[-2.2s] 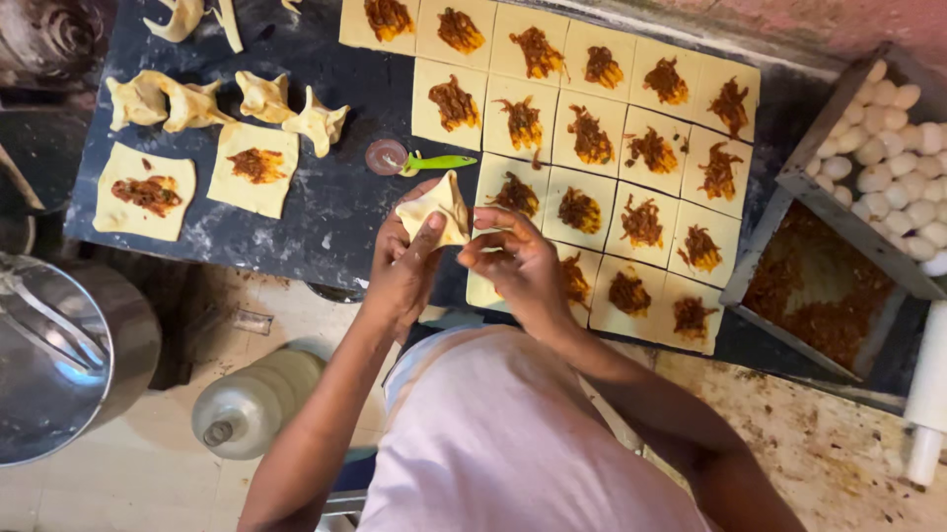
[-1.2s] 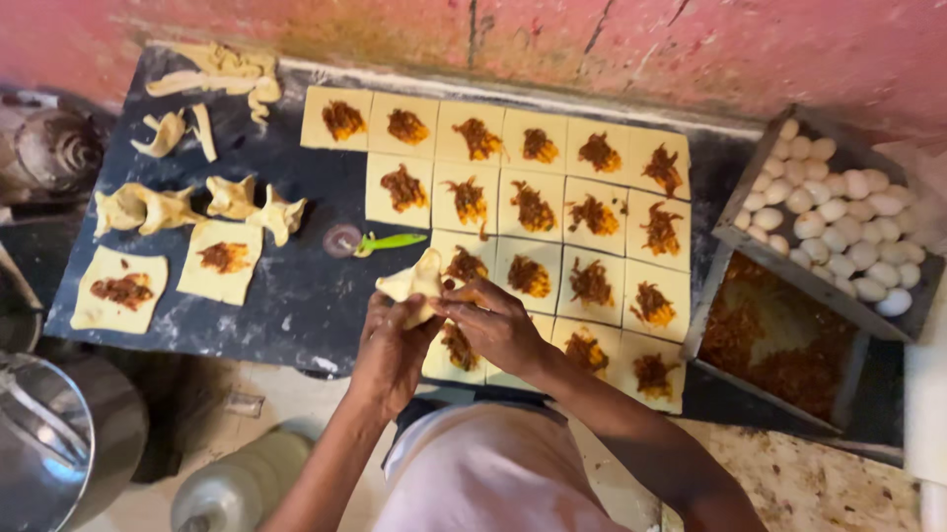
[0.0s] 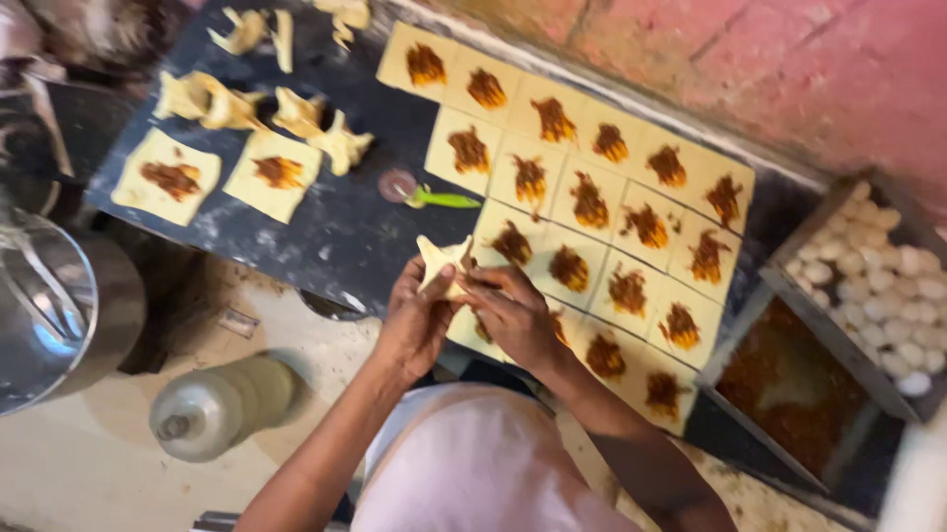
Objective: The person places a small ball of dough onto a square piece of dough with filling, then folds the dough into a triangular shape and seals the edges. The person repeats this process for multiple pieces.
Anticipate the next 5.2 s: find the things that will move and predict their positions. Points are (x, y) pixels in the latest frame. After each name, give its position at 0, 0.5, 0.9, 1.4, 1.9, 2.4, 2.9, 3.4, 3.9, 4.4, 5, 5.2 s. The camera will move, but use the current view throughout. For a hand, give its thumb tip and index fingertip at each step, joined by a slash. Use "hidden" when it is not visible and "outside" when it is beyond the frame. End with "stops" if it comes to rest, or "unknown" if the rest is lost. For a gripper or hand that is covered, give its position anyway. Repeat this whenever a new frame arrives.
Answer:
folded star-shaped pastry: (444, 263) (362, 238) (349, 194) (345, 218) stops
green-handled cutter wheel: (423, 195) (423, 195) (423, 195) (423, 195) (437, 221) (443, 255) (482, 270) (497, 214) (464, 186) (435, 185) (456, 157) (455, 157)
dough square with filling: (463, 148) (463, 148) (463, 148) (463, 148) (474, 186) (462, 172) (435, 206) (430, 210) (427, 204) (419, 223) (415, 223) (412, 228)
left hand: (447, 266)/(446, 254) (295, 221)/(308, 199) (263, 326)/(314, 305) (392, 418)/(423, 409) (438, 201)/(438, 186) (443, 176)/(439, 169) (409, 209)/(398, 199) (438, 217)/(453, 193) (407, 209)/(413, 182) (388, 220)/(381, 198) (387, 207)/(390, 202) (390, 203)/(388, 200)
right hand: (476, 306)/(459, 277) (367, 236)/(360, 224) (341, 200)/(366, 174) (507, 295)/(522, 278) (454, 252)/(451, 227) (456, 286)/(452, 254) (497, 290)/(491, 261) (510, 239)/(508, 208) (468, 186)/(469, 167) (449, 190)/(438, 162) (455, 175)/(459, 153) (433, 195)/(425, 207)

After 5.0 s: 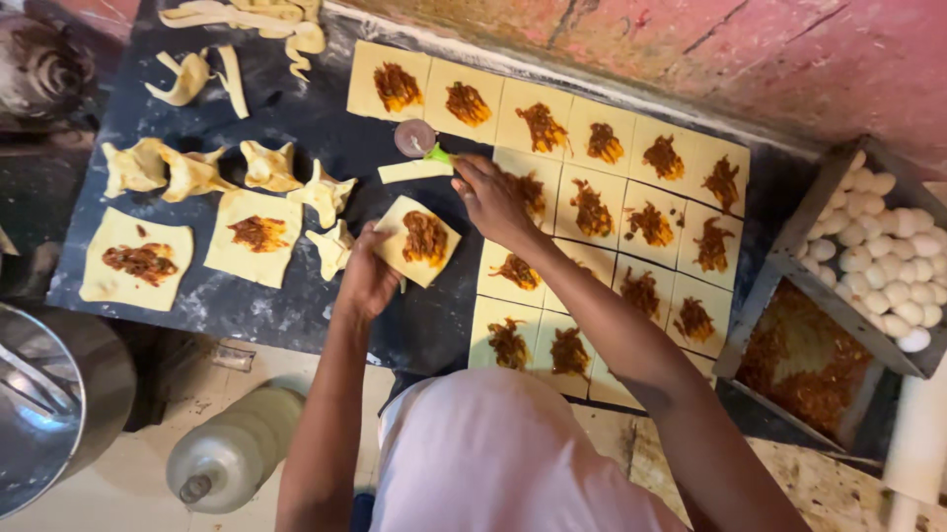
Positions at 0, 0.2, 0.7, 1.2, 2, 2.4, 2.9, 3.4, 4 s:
green-handled cutter wheel: (435, 151) (431, 149) (431, 149) (431, 149) (431, 149) (431, 149) (431, 149) (437, 146) (369, 285)
dough square with filling: (417, 239) (416, 247) (474, 275) (577, 307) (681, 314) (702, 302) (658, 329) (435, 360) (343, 329)
left hand: (385, 232)/(386, 224) (391, 230)/(387, 227) (454, 254)/(444, 252) (492, 267)/(544, 253) (620, 269)/(666, 277) (630, 268)/(670, 250) (521, 328)/(608, 287) (394, 363)/(404, 335) (320, 340)/(323, 322)
right hand: (452, 183)/(449, 158) (432, 209)/(422, 219) (487, 240)/(489, 251) (607, 261)/(590, 266) (678, 322)/(676, 308) (725, 294)/(725, 283) (657, 305)/(648, 284) (468, 167)/(444, 139) (374, 304)/(374, 287)

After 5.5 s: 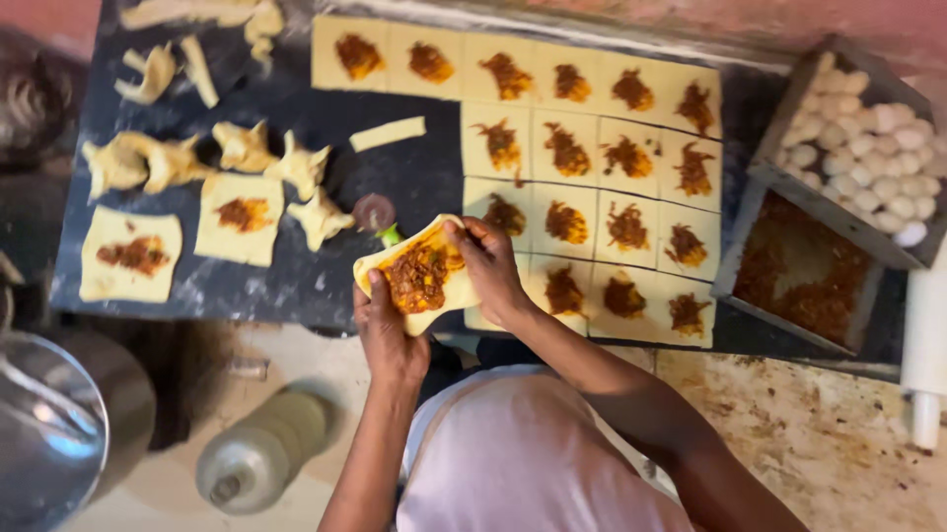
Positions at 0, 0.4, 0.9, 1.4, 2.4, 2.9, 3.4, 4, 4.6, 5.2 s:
dough square with filling: (420, 275) (528, 251) (640, 275) (629, 245) (548, 284) (461, 318) (372, 327) (354, 333) (371, 327) (340, 332)
peeled boiled egg: hidden hidden hidden (859, 175) (562, 281) (464, 313) hidden hidden hidden hidden
left hand: (370, 272)/(378, 253) (491, 226)/(507, 206) (638, 242)/(650, 245) (615, 215)/(626, 211) (546, 271)/(549, 255) (469, 319)/(461, 290) (367, 319)/(362, 284) (330, 342)/(313, 286) (376, 342)/(371, 297) (337, 327)/(338, 290)
right hand: (446, 225)/(441, 233) (550, 214)/(557, 188) (828, 208)/(833, 194) (849, 186)/(864, 173) (569, 295)/(546, 261) (472, 283)/(463, 272) (409, 367)/(385, 352) (374, 337)/(366, 303) (377, 290)/(380, 270) (395, 345)/(343, 321)

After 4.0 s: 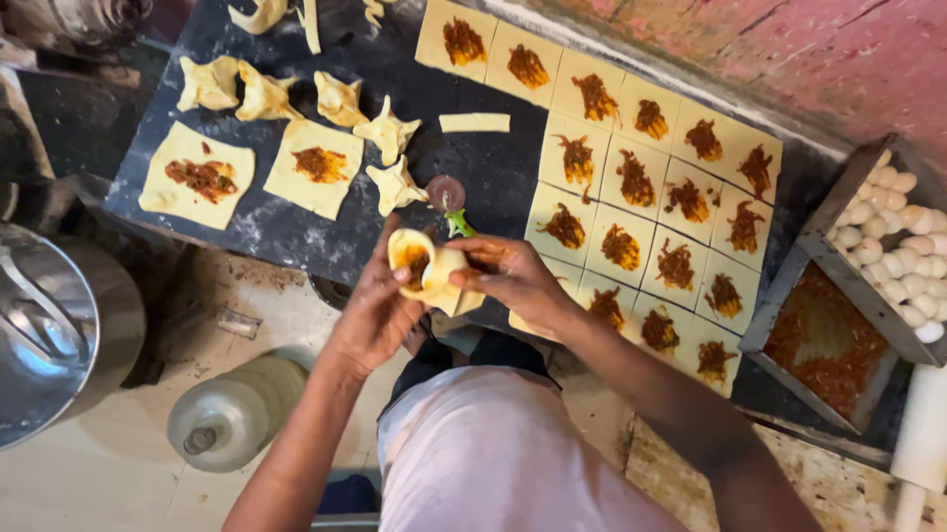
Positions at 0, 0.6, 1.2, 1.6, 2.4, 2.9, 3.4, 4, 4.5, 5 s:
dough square with filling: (432, 273) (442, 274) (413, 271) (426, 256) (463, 231) (573, 247) (624, 244) (610, 258) (546, 261) (370, 253)
left hand: (414, 274)/(399, 220) (449, 287)/(450, 245) (412, 265)/(417, 232) (427, 271)/(426, 220) (459, 224)/(454, 197) (547, 243)/(534, 216) (594, 251)/(568, 237) (604, 271)/(553, 244) (520, 261)/(491, 255) (374, 247)/(356, 229)
right hand: (455, 280)/(445, 249) (457, 240)/(459, 223) (464, 295)/(426, 258) (446, 291)/(436, 274) (486, 265)/(505, 220) (588, 235)/(577, 200) (621, 274)/(618, 257) (621, 274)/(619, 259) (549, 293)/(551, 264) (463, 290)/(446, 237)

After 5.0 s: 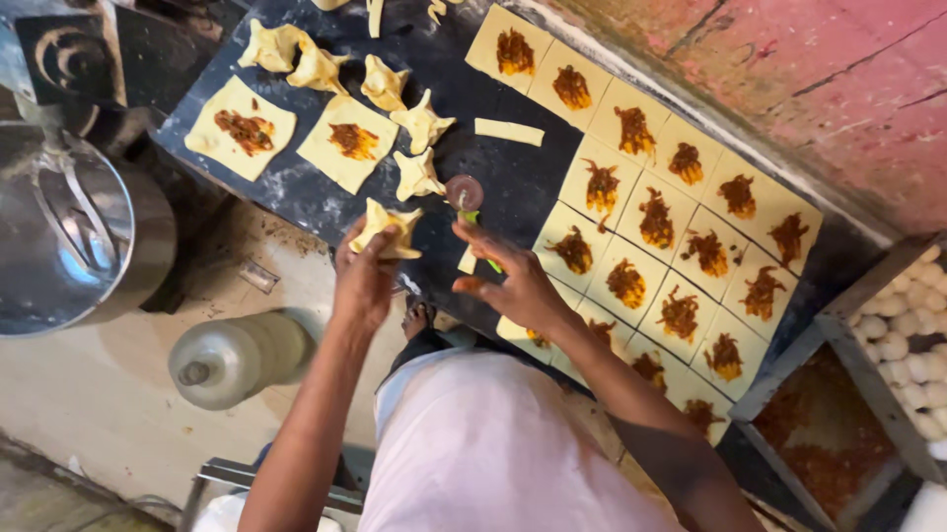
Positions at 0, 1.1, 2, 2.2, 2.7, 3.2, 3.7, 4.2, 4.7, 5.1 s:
dough square with filling: (386, 231) (389, 211) stops
dough square with filling: (570, 247) (600, 259) (620, 266) (615, 269) (625, 299) (614, 281) (649, 268) (627, 266) (629, 255) (641, 264)
left hand: (392, 226)/(382, 207) (572, 254)/(568, 248) (577, 226)/(617, 239) (547, 216)/(625, 233) (594, 251)/(619, 272) (612, 248)/(623, 248) (644, 227)/(652, 231) (624, 225)/(629, 232) (619, 213)/(642, 232) (641, 229)/(645, 227)
right hand: (463, 285)/(458, 230) (672, 319)/(679, 303) (642, 272)/(639, 253) (643, 273)/(641, 255) (633, 311)/(629, 283) (879, 356)/(883, 343) (870, 384)/(877, 369) (870, 352)/(886, 344) (944, 422)/outside (921, 410)/(934, 406)

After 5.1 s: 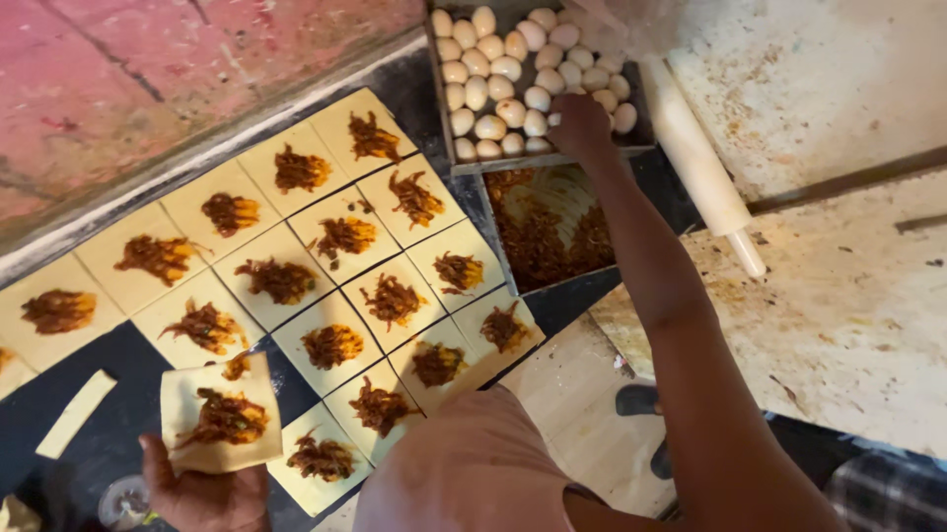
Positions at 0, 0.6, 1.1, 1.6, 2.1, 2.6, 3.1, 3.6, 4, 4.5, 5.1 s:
dough square with filling: (220, 414) (273, 408) (259, 474) outside outside outside outside (257, 509) (242, 495) (251, 483) (218, 497)
peeled boiled egg: (558, 120) (337, 292) (269, 471) (228, 530) hidden hidden hidden hidden hidden hidden hidden
left hand: (144, 441)/(185, 386) (213, 421)/(249, 386) (233, 470)/(252, 435) outside/(213, 504) outside outside outside (262, 499)/(238, 467) (229, 492)/(233, 461) (263, 499)/(227, 457) (204, 500)/(188, 485)
right hand: (556, 116)/(558, 101) (350, 307)/(327, 274) (268, 463)/(235, 458) (201, 523)/(178, 521) outside outside outside (233, 478)/(210, 478) (305, 526)/(238, 500) (242, 483)/(220, 434) (259, 467)/(250, 455)

